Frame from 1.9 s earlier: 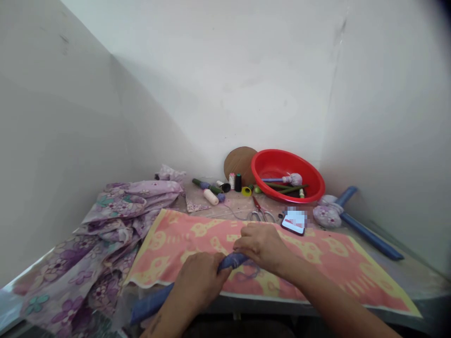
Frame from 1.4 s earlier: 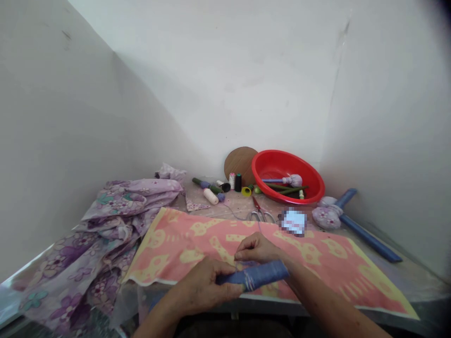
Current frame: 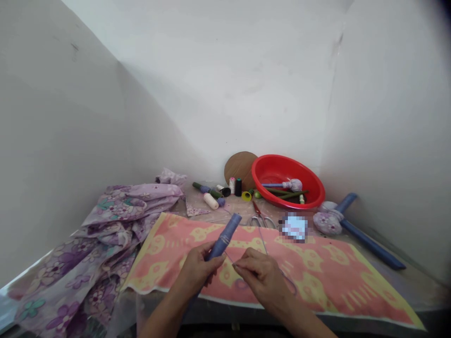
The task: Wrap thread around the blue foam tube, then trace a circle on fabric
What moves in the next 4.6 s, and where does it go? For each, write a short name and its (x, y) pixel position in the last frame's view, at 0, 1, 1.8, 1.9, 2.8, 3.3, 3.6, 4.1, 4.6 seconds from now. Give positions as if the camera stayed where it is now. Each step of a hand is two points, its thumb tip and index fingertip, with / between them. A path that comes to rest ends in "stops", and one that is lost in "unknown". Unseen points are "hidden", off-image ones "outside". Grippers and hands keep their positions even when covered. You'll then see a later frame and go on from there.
blue foam tube: (211, 256) (196, 290) (224, 281) (221, 273) (210, 260) (185, 288) (191, 290) (216, 283) (208, 272)
purple thread: (268, 255) (246, 279) (264, 279) (251, 277) (249, 283) (251, 285) (258, 284) (260, 287) (249, 282)
left hand: (227, 254)/(225, 251) (233, 276)/(230, 277) (241, 294)/(240, 291) (240, 276)/(240, 270) (225, 255)/(221, 249) (222, 265)/(219, 261) (223, 280)/(225, 276) (237, 287)/(238, 262) (225, 251)/(223, 246)
right hand: (239, 266)/(239, 280) (236, 260)/(234, 264) (237, 261)/(240, 266) (237, 258)/(243, 264) (238, 269)/(237, 281) (234, 258)/(233, 264) (226, 250)/(227, 253) (236, 259)/(233, 259) (229, 249)/(227, 257)

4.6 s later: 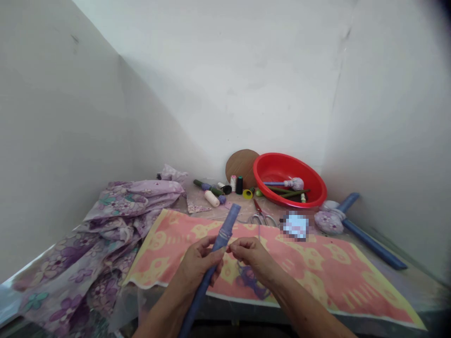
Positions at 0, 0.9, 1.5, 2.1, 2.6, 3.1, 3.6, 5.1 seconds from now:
blue foam tube: (210, 269) (210, 254) (189, 276) (199, 288) (216, 279) (214, 269) (212, 255) (215, 264)
purple thread: (251, 280) (251, 283) (248, 285) (260, 289) (260, 286) (252, 279) (252, 284) (254, 278)
left hand: (227, 249)/(225, 244) (226, 251)/(224, 242) (217, 256)/(217, 242) (227, 292)/(221, 296) (234, 289)/(232, 296) (229, 256)/(227, 245) (227, 254)/(222, 247) (233, 266)/(232, 250)
right hand: (231, 247)/(229, 255) (235, 259)/(236, 273) (230, 259)/(223, 264) (232, 250)/(233, 253) (234, 258)/(236, 262) (235, 253)/(235, 260) (237, 262)/(241, 281) (234, 250)/(241, 255)

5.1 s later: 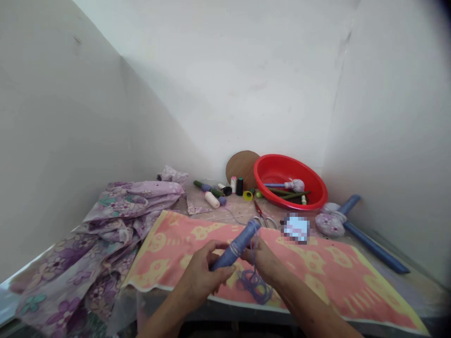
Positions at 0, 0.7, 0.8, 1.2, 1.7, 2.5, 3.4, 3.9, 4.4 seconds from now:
blue foam tube: (215, 267) (186, 273) (191, 274) (211, 273) (209, 278) (212, 261) (190, 282) (212, 293) (219, 272)
purple thread: (254, 282) (259, 270) (258, 273) (248, 279) (245, 279) (245, 284) (246, 283) (252, 275) (253, 279)
left hand: (234, 269)/(232, 253) (203, 285)/(211, 272) (210, 289)/(216, 271) (225, 261)/(230, 254) (222, 258)/(229, 256) (227, 263)/(227, 248) (225, 267)/(221, 260) (235, 304)/(233, 301) (241, 276)/(240, 268)
right hand: (234, 253)/(241, 258) (286, 199)/(278, 198) (281, 208)/(274, 208) (235, 251)/(225, 245) (234, 257)/(234, 267) (234, 265)/(237, 282) (238, 263)/(235, 271) (236, 266)/(238, 268) (238, 254)/(242, 261)

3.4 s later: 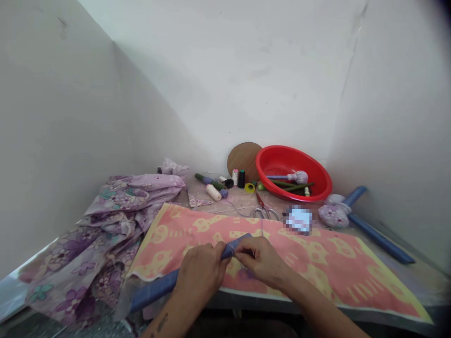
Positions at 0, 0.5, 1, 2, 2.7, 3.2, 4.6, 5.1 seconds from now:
blue foam tube: (192, 272) (214, 284) (221, 264) (212, 248) (184, 278) (222, 292) (212, 252) (185, 272)
purple thread: (248, 273) (255, 266) (255, 270) (251, 273) (249, 273) (260, 273) (249, 272) (245, 275)
left hand: (227, 258)/(223, 251) (237, 294)/(235, 291) (243, 267)/(242, 259) (226, 249)/(221, 237) (224, 259)/(219, 259) (240, 311)/(246, 295) (228, 250)/(224, 241) (218, 249)/(217, 243)
right hand: (240, 255)/(238, 262) (238, 258)/(240, 259) (240, 246)/(244, 252) (234, 259)/(230, 267) (236, 248)/(234, 258) (239, 270)/(237, 270) (236, 249)/(238, 264) (235, 254)/(234, 264)

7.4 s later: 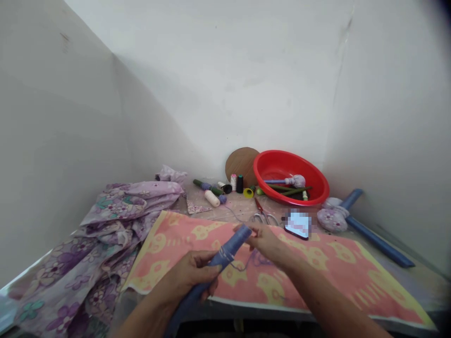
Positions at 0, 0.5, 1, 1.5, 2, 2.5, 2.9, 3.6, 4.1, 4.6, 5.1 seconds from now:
blue foam tube: (210, 273) (212, 273) (216, 270) (215, 270) (211, 267) (201, 279) (190, 287) (213, 292) (220, 276) (212, 274) (209, 262)
purple thread: (259, 260) (270, 252) (269, 252) (269, 254) (269, 254) (268, 251) (261, 240) (255, 266) (246, 264) (234, 257) (232, 260)
left hand: (223, 268)/(230, 262) (221, 256)/(230, 252) (234, 263)/(229, 249) (232, 266)/(231, 252) (224, 262)/(223, 247) (219, 263)/(220, 247) (216, 262)/(216, 254) (235, 299)/(244, 289) (235, 272)/(235, 257) (228, 259)/(227, 252) (219, 260)/(218, 247)
right hand: (244, 237)/(235, 231) (229, 255)/(231, 264) (232, 258)/(230, 265) (236, 254)/(234, 268) (231, 268)/(236, 284) (234, 268)/(236, 284) (234, 263)/(232, 270) (239, 265)/(238, 266) (237, 258)/(239, 266) (236, 258)/(238, 268) (238, 264)/(239, 270)

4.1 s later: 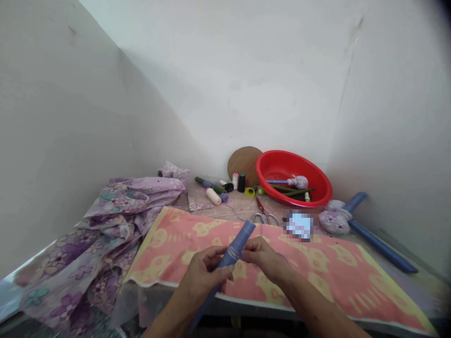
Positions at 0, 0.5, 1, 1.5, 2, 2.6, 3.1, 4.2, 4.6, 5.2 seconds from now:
blue foam tube: (221, 272) (212, 270) (209, 259) (197, 289) (218, 289) (220, 273) (215, 262) (194, 285) (202, 281) (220, 275)
purple thread: (247, 262) (235, 254) (232, 257) (240, 271) (251, 275) (278, 259) (236, 253) (264, 275) (267, 276) (265, 279)
left hand: (236, 269)/(235, 254) (228, 256)/(228, 250) (219, 257)/(219, 244) (229, 281)/(235, 273) (240, 296)/(248, 295) (235, 259)/(235, 248) (230, 253)/(229, 247) (227, 279)/(234, 270) (231, 278)/(235, 262) (240, 282)/(243, 259)
right hand: (238, 256)/(239, 264) (237, 256)/(239, 266) (239, 261)/(240, 267) (239, 257)/(238, 261) (247, 267)/(245, 266) (237, 253)/(241, 264) (238, 257)/(240, 264) (233, 253)/(234, 255) (238, 257)/(236, 258) (243, 257)/(245, 260)

